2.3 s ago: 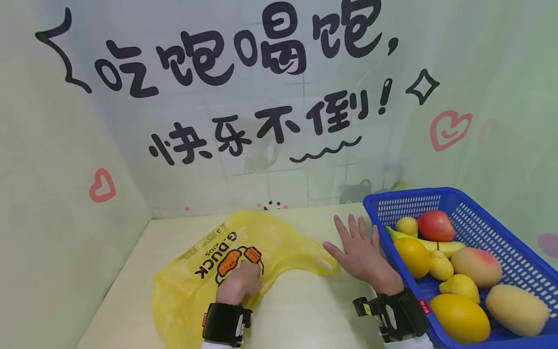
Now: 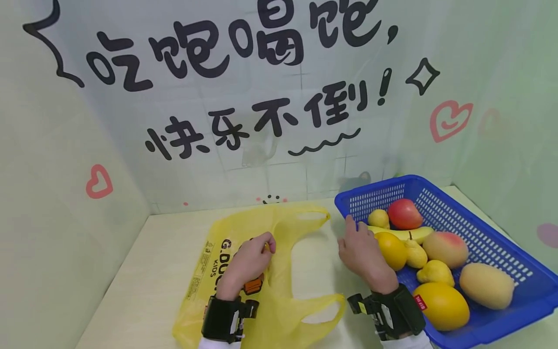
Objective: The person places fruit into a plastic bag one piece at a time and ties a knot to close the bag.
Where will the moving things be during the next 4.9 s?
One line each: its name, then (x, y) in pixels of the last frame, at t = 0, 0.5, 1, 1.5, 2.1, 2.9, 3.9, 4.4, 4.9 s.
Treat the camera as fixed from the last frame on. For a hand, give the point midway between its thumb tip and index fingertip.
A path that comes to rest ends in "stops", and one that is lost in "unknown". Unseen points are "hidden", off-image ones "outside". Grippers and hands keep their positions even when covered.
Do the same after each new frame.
yellow plastic bag: (253, 276) (259, 275) (267, 277) (265, 280) (248, 277) (258, 277) (260, 274) stops
left hand: (268, 249) (268, 246) (276, 237) (262, 223) (213, 212) (234, 217) (239, 222) stops
right hand: (338, 227) (325, 228) (284, 260) (285, 269) (298, 275) (297, 248) (359, 203) (359, 228) (368, 247)

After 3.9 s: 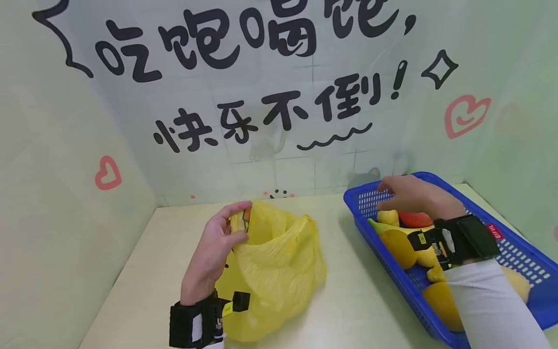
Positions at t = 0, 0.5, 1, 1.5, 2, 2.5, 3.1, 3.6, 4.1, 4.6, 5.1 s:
yellow plastic bag: (269, 269) (270, 270) (270, 269) (270, 270) (272, 271) (274, 271) (275, 272) (277, 275) (276, 277) (275, 279) (272, 279)
orange: (398, 248) (398, 248) (406, 253) (406, 253) (403, 247) (380, 208) (330, 202) (298, 225) (278, 247) hidden hidden
right hand: (369, 200) (369, 225) (377, 244) (378, 247) (377, 243) (362, 201) (315, 197) (284, 224) (268, 251) (271, 266) (260, 285)

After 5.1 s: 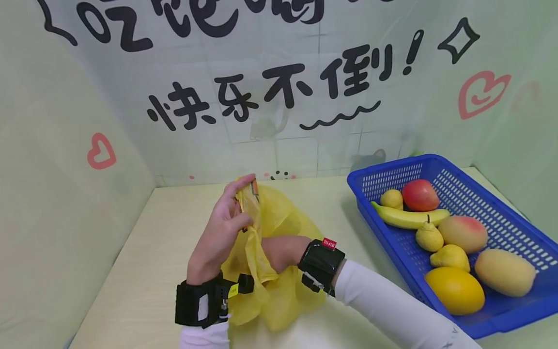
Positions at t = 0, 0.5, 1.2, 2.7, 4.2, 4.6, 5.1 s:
yellow plastic bag: (272, 266) (267, 261) (269, 256) stops
right hand: (260, 271) (267, 277) (266, 267) (332, 178) (374, 197) (375, 199) (374, 209)

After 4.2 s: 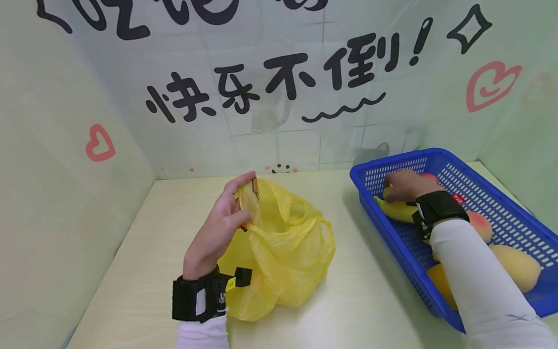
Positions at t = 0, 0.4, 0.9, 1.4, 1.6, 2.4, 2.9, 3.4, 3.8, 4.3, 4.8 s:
small yellow lemon: (391, 193) (392, 193) (390, 199) (390, 198) (395, 195) (388, 156) (332, 167) (293, 194) (274, 223) hidden hidden
right hand: (377, 192) (378, 194) (377, 204) (376, 203) (377, 196) (367, 159) (317, 171) (280, 198) (266, 224) (259, 240) (252, 247)

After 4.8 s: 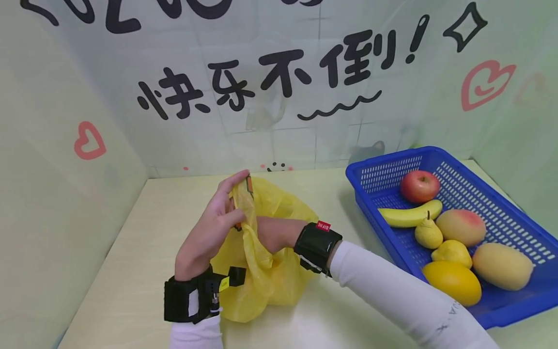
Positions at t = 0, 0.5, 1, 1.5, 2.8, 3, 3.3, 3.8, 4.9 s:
red apple: (419, 187) (419, 187) (419, 187) (419, 187) (419, 187) (416, 186) (416, 186) (416, 186) (409, 162)
left hand: (243, 191) (242, 191) (235, 191) (227, 194) (219, 193) stops
right hand: (247, 246) (246, 247) (245, 246) (239, 247) (393, 176) (393, 180) (400, 183) (400, 185) (392, 157)

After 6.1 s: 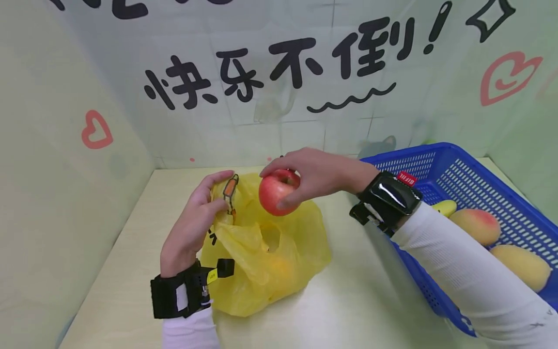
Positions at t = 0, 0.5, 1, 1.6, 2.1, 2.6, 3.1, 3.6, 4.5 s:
red apple: (280, 192) (253, 208) (251, 205) (250, 207) (246, 213) stops
right hand: (266, 192) (242, 207) (240, 203) (245, 208) (241, 212) (245, 209) (294, 175) (360, 156) (428, 204)

